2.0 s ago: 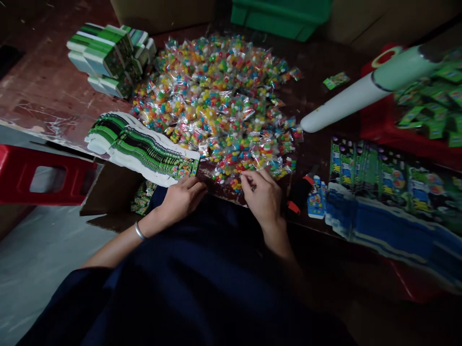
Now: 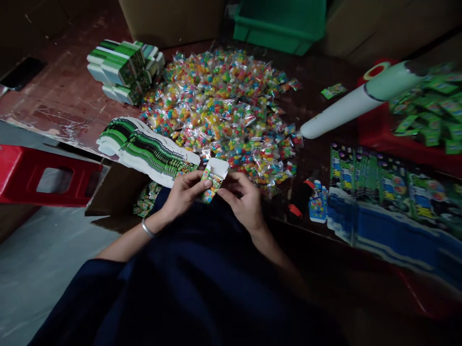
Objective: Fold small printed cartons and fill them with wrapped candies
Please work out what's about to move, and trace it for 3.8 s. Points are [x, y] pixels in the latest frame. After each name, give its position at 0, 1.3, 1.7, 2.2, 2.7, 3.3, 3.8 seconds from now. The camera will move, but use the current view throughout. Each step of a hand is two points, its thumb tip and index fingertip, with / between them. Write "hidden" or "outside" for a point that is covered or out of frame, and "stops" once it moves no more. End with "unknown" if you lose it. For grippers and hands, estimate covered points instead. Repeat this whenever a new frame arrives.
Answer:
small green printed carton: [212, 181] [217, 194] [217, 196] [196, 190] [202, 194] [224, 185] [223, 183]
clear packet of colorful candies: hidden hidden hidden [240, 187] [250, 178] [231, 172] hidden
left hand: [215, 182]/[215, 182] [220, 191]/[215, 175] [218, 193]/[223, 178] [190, 194]/[186, 176] [202, 204]/[203, 196] [226, 194]/[223, 185] [228, 189]/[226, 173]
right hand: [220, 186]/[225, 180] [224, 182]/[229, 181] [225, 182]/[227, 188] [240, 188]/[241, 185] [246, 178]/[252, 176] [235, 168]/[236, 175] [229, 178]/[228, 175]

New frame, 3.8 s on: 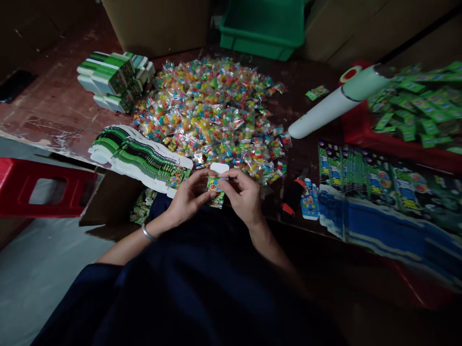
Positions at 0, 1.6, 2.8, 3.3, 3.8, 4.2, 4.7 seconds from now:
small green printed carton: [180, 175] [180, 178] [199, 185] [206, 183] [204, 194] [204, 194] [200, 201]
left hand: [219, 192]/[217, 176] [142, 195]/[146, 185] [205, 191]/[209, 187] [209, 185]/[202, 166] [210, 190]/[199, 179] [206, 193]/[202, 178] [202, 191]/[202, 183]
right hand: [220, 181]/[219, 178] [175, 200]/[176, 185] [207, 185]/[215, 179] [213, 177]/[216, 167] [213, 179]/[217, 176] [207, 179]/[212, 181] [212, 188]/[210, 184]

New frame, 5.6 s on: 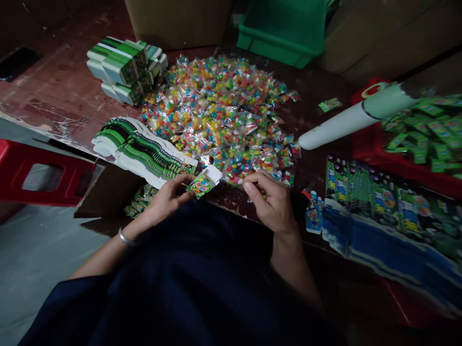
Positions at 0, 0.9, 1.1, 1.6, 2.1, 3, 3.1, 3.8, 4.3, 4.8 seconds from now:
small green printed carton: [203, 183] [218, 186] [218, 190] [217, 198] [216, 198] hidden hidden hidden hidden hidden
small green printed carton: [185, 171] [185, 171] [185, 171] [185, 171] [185, 171] [185, 171] [184, 179] [186, 186] [204, 202] [209, 186]
left hand: [196, 192]/[198, 184] [216, 194]/[214, 172] [219, 195]/[217, 175] [220, 196]/[209, 180] [215, 198]/[218, 178] [154, 205]/[161, 198] unknown
right hand: [246, 182]/[242, 188] [235, 179]/[226, 175] [226, 187]/[225, 177] [222, 185]/[226, 184] [222, 180]/[225, 190] [189, 196]/[189, 185] [182, 197]/[181, 187] [197, 214]/[196, 196] [211, 205]/[219, 198] [218, 186]/[220, 180]

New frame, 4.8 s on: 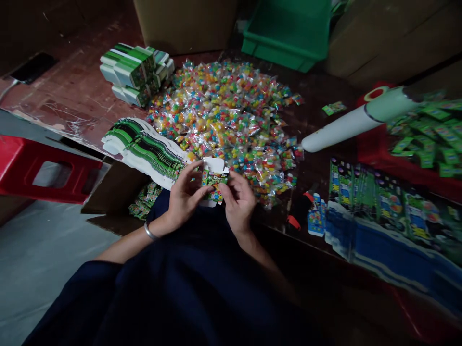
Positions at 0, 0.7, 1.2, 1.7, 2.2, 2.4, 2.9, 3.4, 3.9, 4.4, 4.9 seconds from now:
small green printed carton: [213, 182] [208, 197] [207, 197] [202, 206] [204, 183] [215, 186] [217, 187] [214, 190] [210, 193] [205, 196] hidden
left hand: [215, 189]/[206, 166] [214, 192]/[205, 178] [211, 194]/[214, 179] [202, 200]/[195, 190] [205, 198]/[208, 186] [214, 194]/[214, 192] [215, 196]/[217, 187] [220, 198]/[216, 182] [213, 194]/[208, 176] [209, 197]/[213, 182] unknown
right hand: [221, 184]/[223, 178] [218, 184]/[222, 182] [218, 181]/[221, 189] [231, 179]/[235, 171] [240, 166]/[242, 160] [241, 172]/[241, 165] [230, 174]/[227, 171] [224, 184]/[221, 182] [217, 182]/[221, 183] [218, 181]/[216, 189] [184, 198]/[184, 186]

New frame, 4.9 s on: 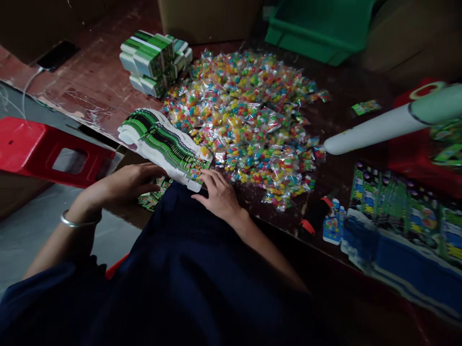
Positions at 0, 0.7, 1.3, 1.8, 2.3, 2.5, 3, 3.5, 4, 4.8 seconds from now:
small green printed carton: [199, 173] [211, 171] [221, 177] [225, 177] [220, 191] [219, 192] [220, 194] [201, 189] [211, 176] [228, 180]
right hand: [195, 193]/[196, 181] [212, 200]/[211, 186] [225, 185]/[234, 177] [230, 176]/[234, 166] [231, 177]/[236, 175] [227, 179]/[230, 181] [228, 177]/[231, 183] [234, 182]/[234, 175] [242, 179]/[233, 173] [237, 175]/[235, 168]

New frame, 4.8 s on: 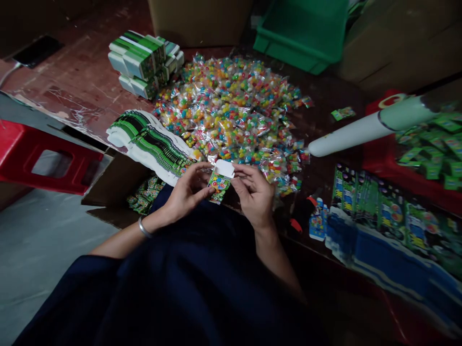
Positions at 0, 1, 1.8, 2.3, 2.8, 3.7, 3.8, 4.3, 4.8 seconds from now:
small green printed carton: [220, 183] [215, 193] hidden hidden hidden hidden hidden hidden hidden
small green printed carton: [186, 168] [186, 168] [188, 173] [196, 171] [208, 183] [218, 181] [218, 180] [218, 193] [214, 193]
left hand: [218, 189]/[214, 172] [214, 193]/[213, 176] [152, 186]/[156, 178] [195, 162]/[205, 172] [207, 189]/[219, 180] [219, 183]/[217, 183] [219, 182]/[213, 176] [223, 194]/[221, 183] [215, 191]/[213, 177]
right hand: [229, 178]/[227, 171] [219, 177]/[224, 182] [184, 191]/[185, 182] [209, 195]/[203, 191] [209, 198]/[208, 189] [221, 184]/[223, 187] [223, 180]/[224, 185] [225, 180]/[226, 184] [219, 181]/[224, 181]

